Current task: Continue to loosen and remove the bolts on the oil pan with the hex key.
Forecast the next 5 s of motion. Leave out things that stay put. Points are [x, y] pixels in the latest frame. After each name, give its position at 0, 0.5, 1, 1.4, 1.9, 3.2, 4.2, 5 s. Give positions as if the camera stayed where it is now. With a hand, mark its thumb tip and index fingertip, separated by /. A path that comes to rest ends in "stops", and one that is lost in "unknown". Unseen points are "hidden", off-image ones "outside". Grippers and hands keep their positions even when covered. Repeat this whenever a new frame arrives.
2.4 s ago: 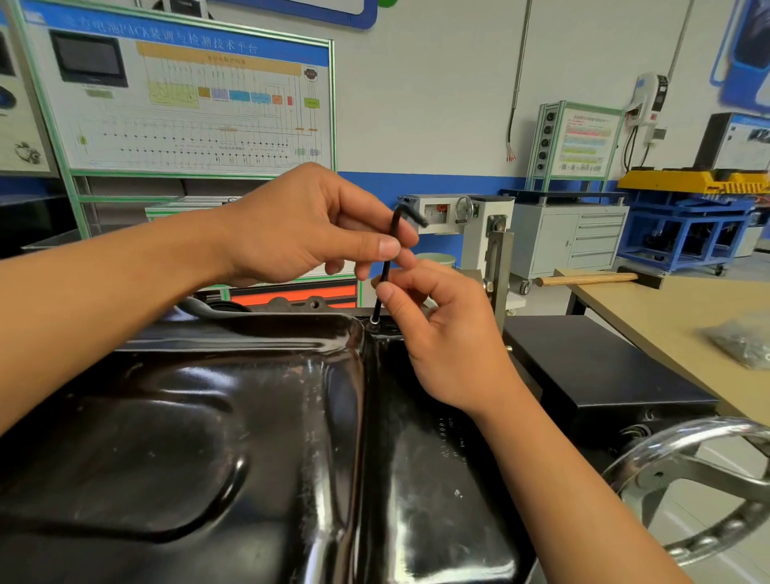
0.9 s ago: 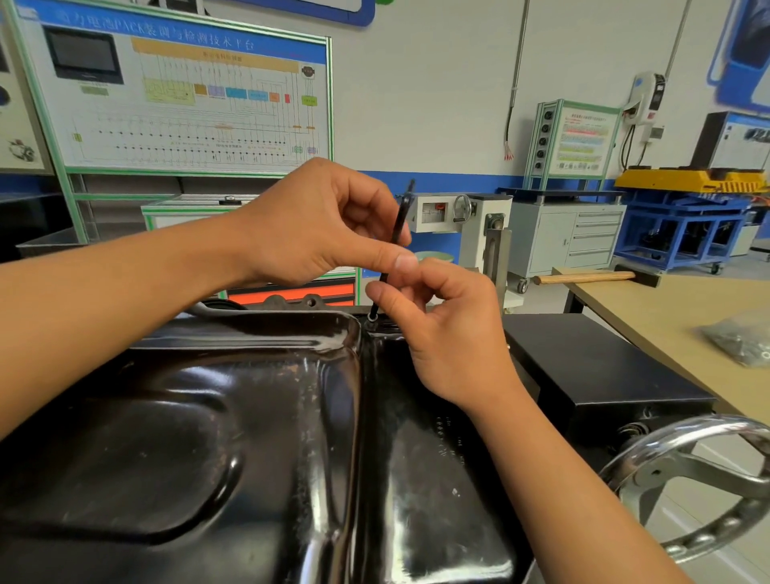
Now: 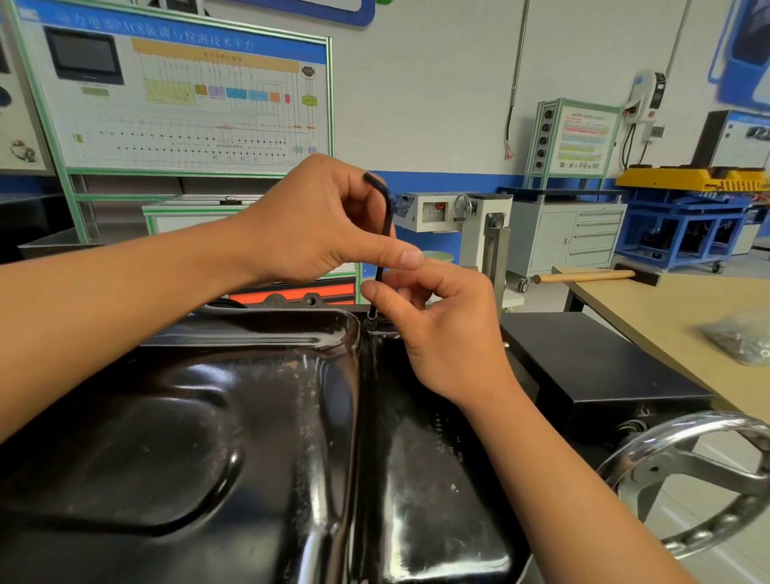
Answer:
black L-shaped hex key: [385, 238] [391, 243] [389, 249] [388, 250] [386, 248] outside outside [292, 164]
silver socket-head bolt: [372, 321] [372, 324] [369, 324] [371, 320] [357, 316] outside outside hidden
left hand: [421, 259]/[391, 252] [412, 254]/[408, 247] [404, 256]/[417, 246] [420, 262]/[387, 252] [422, 270]/[386, 256] outside outside [318, 116]/[325, 135]
right hand: [366, 286]/[379, 292] [364, 285]/[381, 309] [375, 280]/[378, 310] [366, 283]/[385, 307] [363, 309]/[362, 311] outside outside [285, 226]/[295, 256]

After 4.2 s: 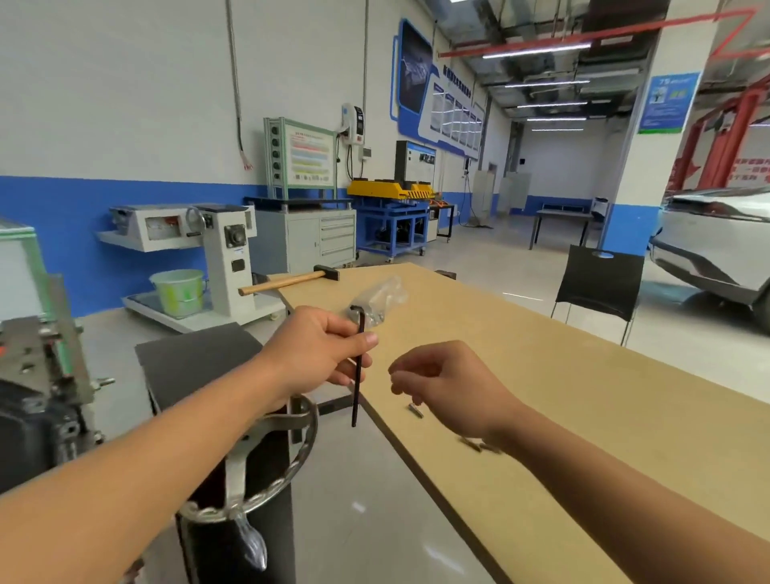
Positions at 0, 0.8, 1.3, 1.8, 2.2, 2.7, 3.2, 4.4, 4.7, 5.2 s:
black L-shaped hex key: [359, 365] outside outside outside outside outside outside outside outside outside
left hand: [376, 336]/[374, 345] outside outside outside outside outside outside outside outside outside
right hand: [393, 372]/[385, 376] outside outside outside outside outside outside outside outside outside

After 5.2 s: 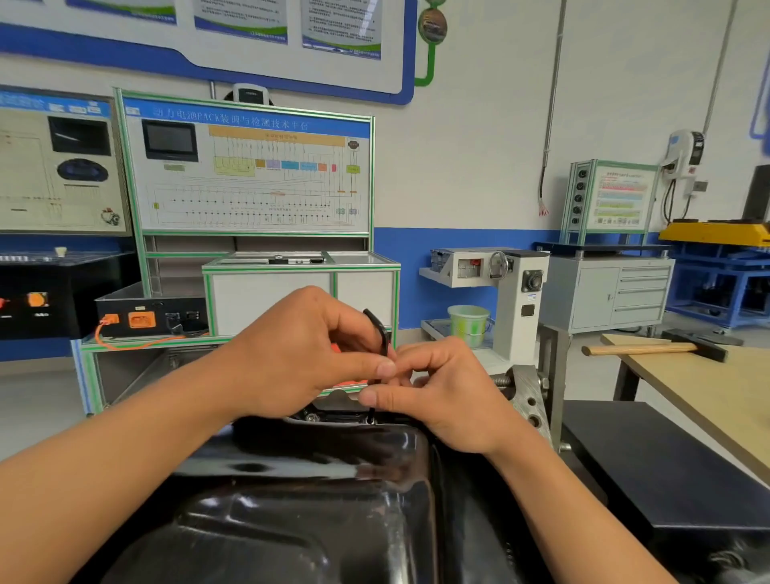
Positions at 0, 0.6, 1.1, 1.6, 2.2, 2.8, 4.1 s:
black L-shaped hex key: [383, 355] [380, 362] [372, 369] [373, 365] [378, 364] stops
left hand: [396, 369]/[394, 367] [386, 376]/[403, 373] [397, 380]/[386, 370] [395, 372]/[372, 368] [397, 351]/[396, 364] [389, 357]/[407, 352] [393, 364]/[400, 363]
right hand: [358, 397]/[369, 396] [362, 389]/[350, 383] [362, 389]/[362, 389] [362, 387]/[366, 379] [364, 379]/[368, 383] [375, 372]/[357, 372] [371, 382]/[367, 383]

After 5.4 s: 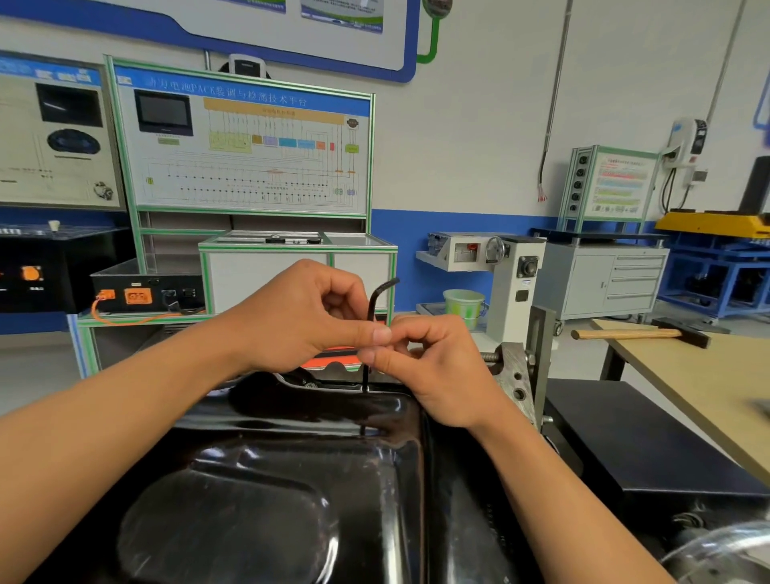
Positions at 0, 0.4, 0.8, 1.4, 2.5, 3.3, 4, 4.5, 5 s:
left hand: [391, 334]/[371, 335] [388, 327]/[390, 328] [387, 332]/[385, 328] [386, 329]/[382, 324] [391, 331]/[359, 330] [382, 324]/[397, 319] [384, 321]/[392, 315] [396, 329]/[365, 328] [376, 323]/[389, 314]
right hand: [358, 351]/[360, 346] [359, 354]/[356, 349] [362, 346]/[355, 342] [360, 350]/[357, 352] [355, 351]/[361, 346] [364, 347]/[354, 351] [366, 347]/[353, 353] [357, 357]/[354, 356] [364, 351]/[354, 367]

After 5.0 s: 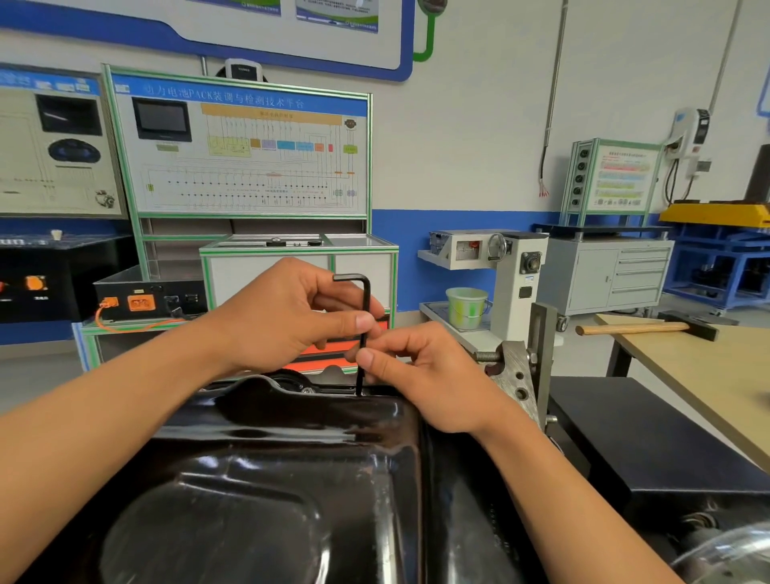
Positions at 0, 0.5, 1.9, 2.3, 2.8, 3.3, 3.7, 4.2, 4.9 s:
black L-shaped hex key: [363, 329] [361, 332] [370, 305] [620, 383] outside outside outside outside outside
silver socket-head bolt: [359, 394] hidden [389, 362] [681, 408] outside outside outside outside outside
left hand: [370, 325]/[384, 315] [377, 326]/[386, 314] [367, 292]/[380, 285] [625, 352]/[636, 354] outside outside outside outside outside
right hand: [360, 354]/[350, 371] [372, 362]/[351, 378] [400, 364]/[390, 324] [742, 462]/[730, 396] unknown

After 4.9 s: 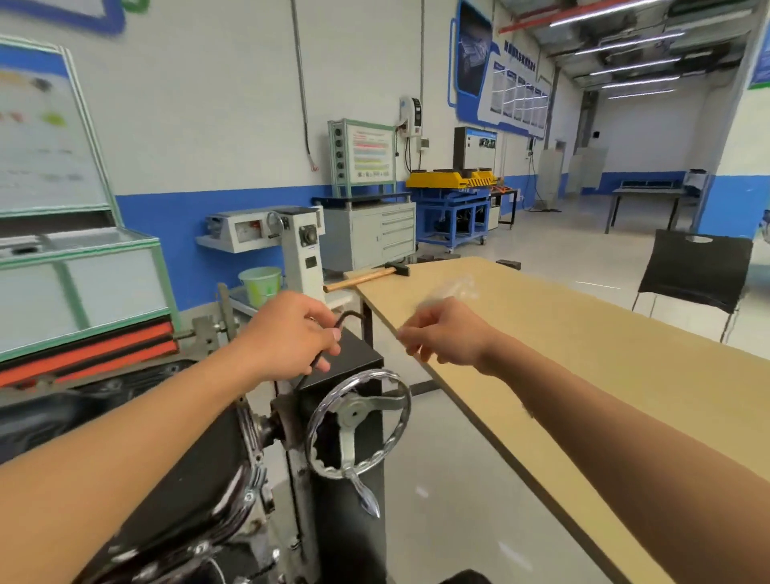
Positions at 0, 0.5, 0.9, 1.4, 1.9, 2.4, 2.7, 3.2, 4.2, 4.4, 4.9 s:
black L-shaped hex key: [322, 346] [222, 298] outside outside outside outside outside outside outside stops
left hand: [337, 331]/[340, 327] [235, 275]/[234, 281] outside outside outside outside outside outside outside outside outside
right hand: [396, 330]/[400, 342] [209, 305]/[234, 332] outside outside outside outside outside outside outside outside outside

